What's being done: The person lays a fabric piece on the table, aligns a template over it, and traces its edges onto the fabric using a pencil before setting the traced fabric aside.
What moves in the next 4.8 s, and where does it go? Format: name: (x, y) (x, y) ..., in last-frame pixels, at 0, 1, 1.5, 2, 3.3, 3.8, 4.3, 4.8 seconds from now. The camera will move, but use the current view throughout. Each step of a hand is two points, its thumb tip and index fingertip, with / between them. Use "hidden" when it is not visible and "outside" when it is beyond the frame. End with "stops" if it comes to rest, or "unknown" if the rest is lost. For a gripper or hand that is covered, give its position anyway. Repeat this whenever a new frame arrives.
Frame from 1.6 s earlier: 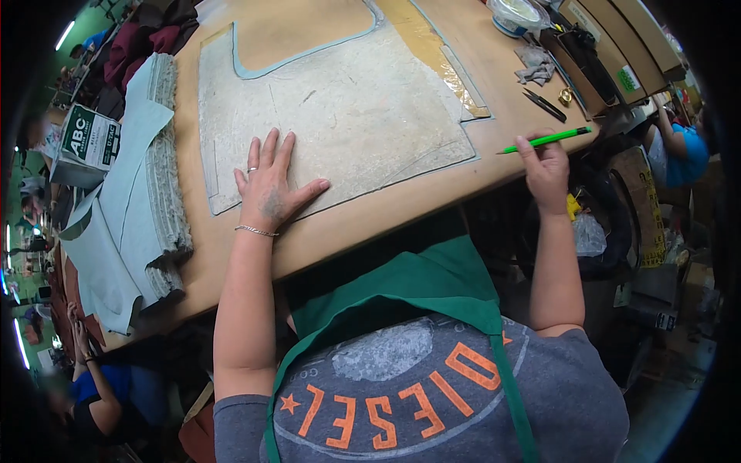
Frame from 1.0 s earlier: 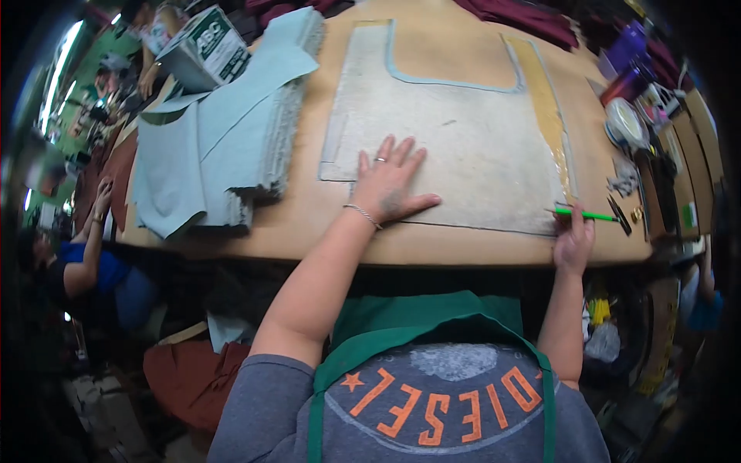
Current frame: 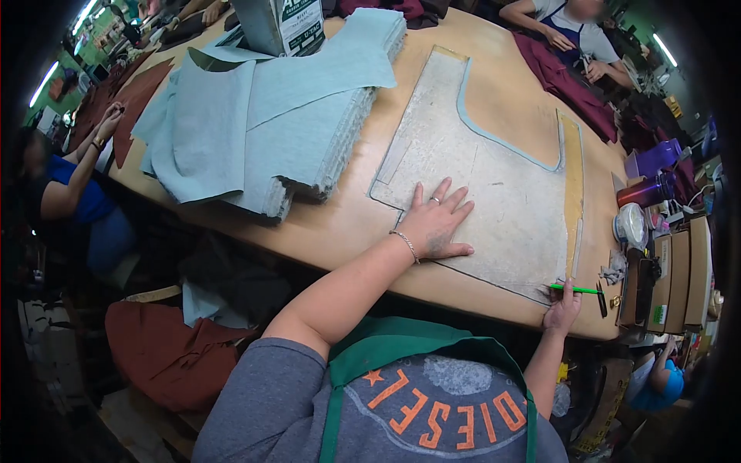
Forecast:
green pencil: (575, 289) (397, 131) (396, 131) (404, 117) (391, 143) (387, 148) (419, 128) (598, 226)
right hand: (570, 279)/(568, 280) (378, 150)/(385, 146) (381, 143)/(389, 139) (385, 136)/(392, 131) (370, 171)/(377, 163) (374, 163)/(382, 157) (405, 133)/(410, 128) (589, 231)/(588, 228)

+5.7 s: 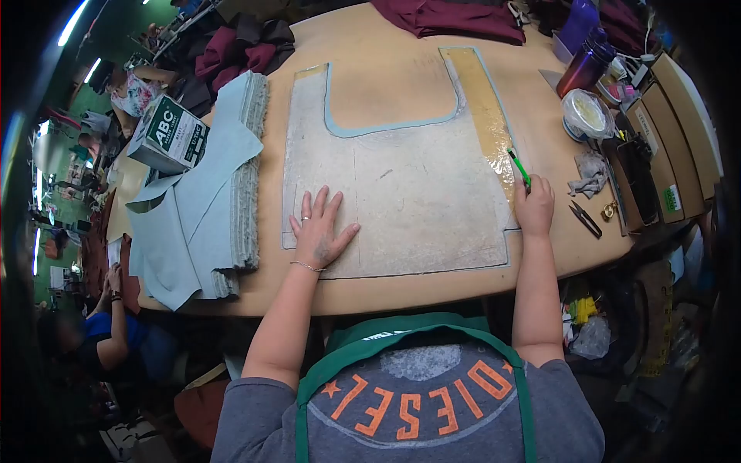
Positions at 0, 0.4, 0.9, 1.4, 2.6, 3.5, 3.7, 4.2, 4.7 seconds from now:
green pencil: (521, 170) (524, 165) (549, 180) hidden (355, 86) (345, 88) (346, 90) (362, 94) (472, 141)
grey U-shaped template with yellow tape: (396, 199) (396, 199) (396, 199) (396, 199) (378, 185) (380, 190) (381, 189) (390, 199) (390, 199)
right hand: (519, 183)/(527, 180) (513, 184)/(528, 180) (538, 189)/(543, 192) unknown

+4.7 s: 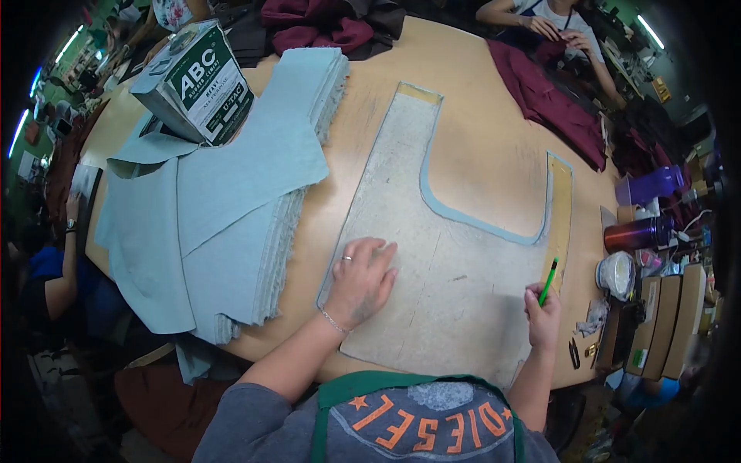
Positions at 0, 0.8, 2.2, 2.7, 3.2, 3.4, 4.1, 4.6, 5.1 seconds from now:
green pencil: (546, 286) (515, 325) (457, 239) (368, 204) (330, 235) (339, 220) (415, 66) (351, 175) (340, 201)
left hand: (393, 271)/(393, 245) (486, 378)/(493, 361) (421, 240)/(412, 214) (415, 235)/(402, 197) (423, 246)/(405, 202) (424, 240)/(408, 200) unknown
right hand: (526, 294)/(528, 290) (508, 325)/(497, 334) (450, 229)/(433, 236) (358, 189)/(354, 214) (319, 260)/(327, 247) (330, 238)/(338, 228) (399, 75)/(405, 72) (337, 192)/(348, 187) (330, 221)/(338, 213)

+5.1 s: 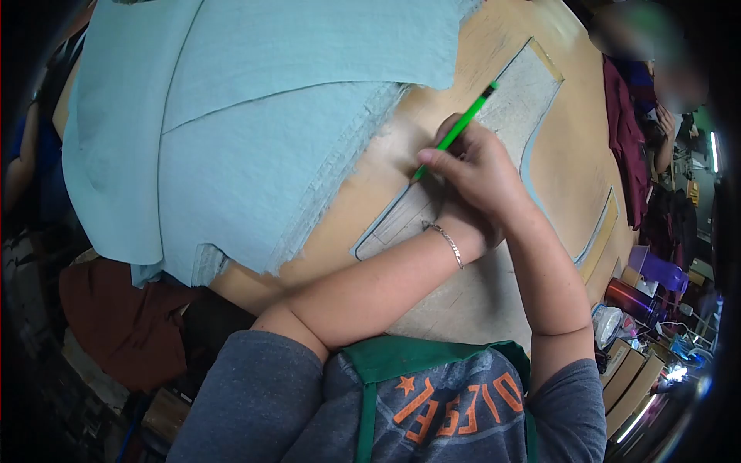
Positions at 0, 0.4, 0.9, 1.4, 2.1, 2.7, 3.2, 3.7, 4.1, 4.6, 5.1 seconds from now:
green pencil: (455, 131) (565, 52) (601, 162) (605, 155) (587, 53) (578, 48) (602, 98) (573, 118) (563, 239) (613, 254) (619, 140)
left hand: (511, 211)/(510, 168) (511, 225)/(516, 173) (515, 228)/(519, 176) (560, 114)/(562, 91) (551, 89)/(551, 69) (551, 88)/(551, 69) (550, 88)/(550, 69) stops
right hand: (428, 150)/(443, 144) (540, 42)/(546, 47) (598, 140)/(594, 145) (591, 136)/(593, 140) (562, 43)/(563, 44) (555, 47)/(557, 48) (581, 81)/(580, 82) (560, 111)/(566, 109) (549, 220)/(558, 218) (596, 247)/(597, 247) (604, 127)/(604, 128)

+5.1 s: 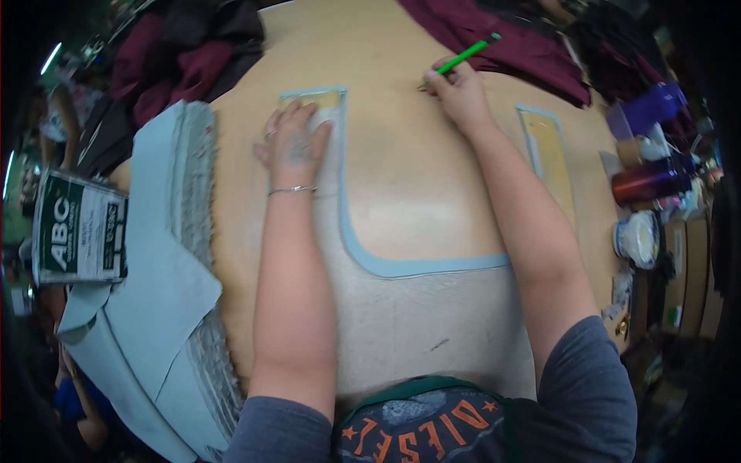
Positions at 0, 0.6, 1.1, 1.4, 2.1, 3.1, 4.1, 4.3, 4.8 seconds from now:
green pencil: (460, 59) (371, 64) (382, 279) (539, 265) (555, 87) (553, 85) (608, 323) (589, 396) (600, 157)
left hand: (328, 129)/(311, 110) (330, 128)/(313, 109) (329, 128)/(314, 109) (327, 128)/(312, 108) (327, 123)/(312, 104) (551, 172)/(540, 130) (551, 182)/(542, 132) stops
right hand: (429, 70)/(434, 69) (343, 84)/(353, 81) (361, 271)/(362, 265) (495, 269)/(503, 262) (529, 87)/(533, 88) (539, 97)/(543, 95) (586, 312)/(589, 310) (572, 378)/(578, 375) (587, 151)/(585, 154)

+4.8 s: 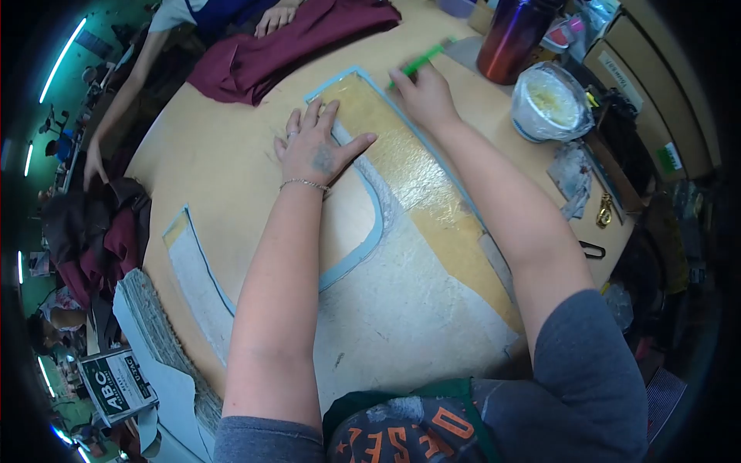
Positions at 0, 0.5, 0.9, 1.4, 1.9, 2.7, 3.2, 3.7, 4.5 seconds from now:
green pencil: (419, 63) (454, 124) (599, 352) (520, 286) (479, 333) (569, 234) (539, 248) (543, 228) (541, 231)
grey U-shaped template with yellow tape: (365, 324) (365, 324) (365, 324) (357, 346) (339, 359) (435, 290) (441, 266) (442, 226) (459, 218)
light blue fabric piece: (350, 262) (350, 262) (350, 262) (350, 262) (350, 262) (301, 399) (306, 394) outside outside
left hand: (371, 143)/(331, 103) (370, 141)/(331, 102) (362, 141)/(324, 104) (251, 414)/(244, 403) (252, 450)/(247, 432) (267, 433)/(266, 428) (228, 457)/(226, 446) outside outside
right hand: (395, 74)/(403, 76) (424, 138)/(430, 134) (568, 347)/(571, 350) (531, 305)/(532, 293) (490, 350)/(502, 322) (562, 262)/(572, 247) (537, 268)/(541, 261) (536, 247)/(545, 235) (539, 251)/(547, 235)

